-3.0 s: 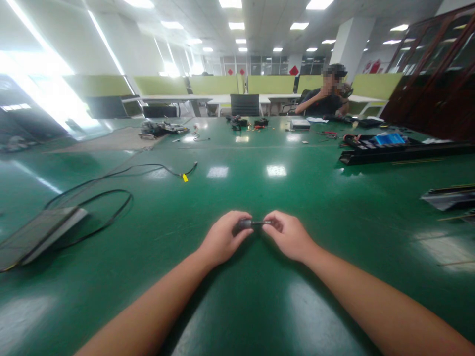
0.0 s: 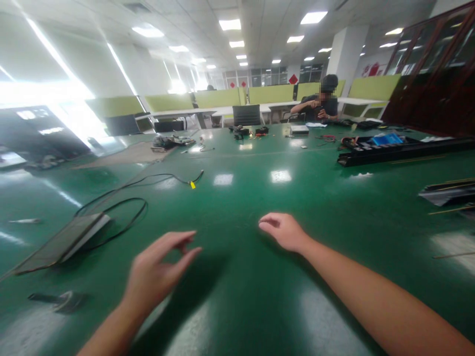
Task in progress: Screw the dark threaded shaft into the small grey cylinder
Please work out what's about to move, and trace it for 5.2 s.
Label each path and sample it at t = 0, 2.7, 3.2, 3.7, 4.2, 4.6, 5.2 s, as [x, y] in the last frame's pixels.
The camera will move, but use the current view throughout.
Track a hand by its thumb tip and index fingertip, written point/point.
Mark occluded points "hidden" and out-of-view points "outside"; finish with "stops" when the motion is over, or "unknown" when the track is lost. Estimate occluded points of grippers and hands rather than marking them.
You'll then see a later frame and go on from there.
small grey cylinder with dark threaded shaft: [62, 301] hidden [158, 230] [247, 220] [250, 225] stops

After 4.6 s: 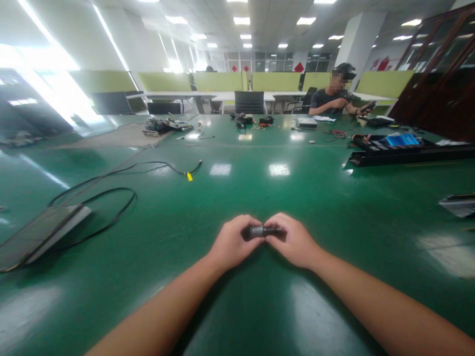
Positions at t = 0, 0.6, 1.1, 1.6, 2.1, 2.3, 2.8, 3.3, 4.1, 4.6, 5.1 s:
small grey cylinder with dark threaded shaft: [260, 231] [260, 231] [260, 231] [259, 231] [258, 230] [258, 229] [256, 228] [255, 227] [253, 224] stops
left hand: [261, 237]/[261, 230] [262, 238]/[261, 230] [262, 238]/[261, 230] [261, 237]/[260, 229] [261, 235]/[259, 227] [261, 235]/[259, 227] [258, 234]/[258, 226] [255, 232]/[255, 223] [253, 231]/[253, 222] stops
right hand: [270, 237]/[264, 231] [268, 235]/[265, 233] [269, 235]/[266, 233] [269, 234]/[267, 233] [269, 231]/[267, 232] [269, 231]/[266, 232] [270, 230]/[267, 229] [271, 229]/[268, 227] stops

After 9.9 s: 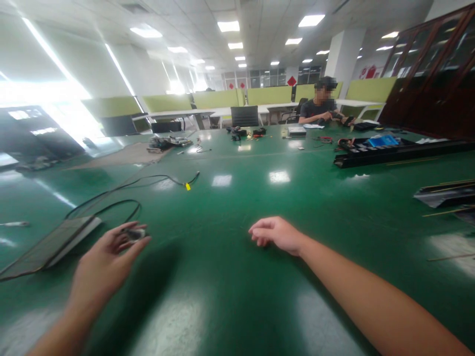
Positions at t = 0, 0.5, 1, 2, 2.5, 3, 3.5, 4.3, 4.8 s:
small grey cylinder with dark threaded shaft: [133, 236] [251, 228] [247, 232] stops
left hand: [150, 237]/[140, 226] [248, 230]/[254, 219] [247, 235]/[249, 229] [249, 240]/[250, 232] [248, 240]/[250, 232] [248, 239]/[249, 232] stops
right hand: [252, 233]/[250, 233] [261, 237]/[255, 222] [260, 240]/[254, 232] [254, 239]/[252, 236] stops

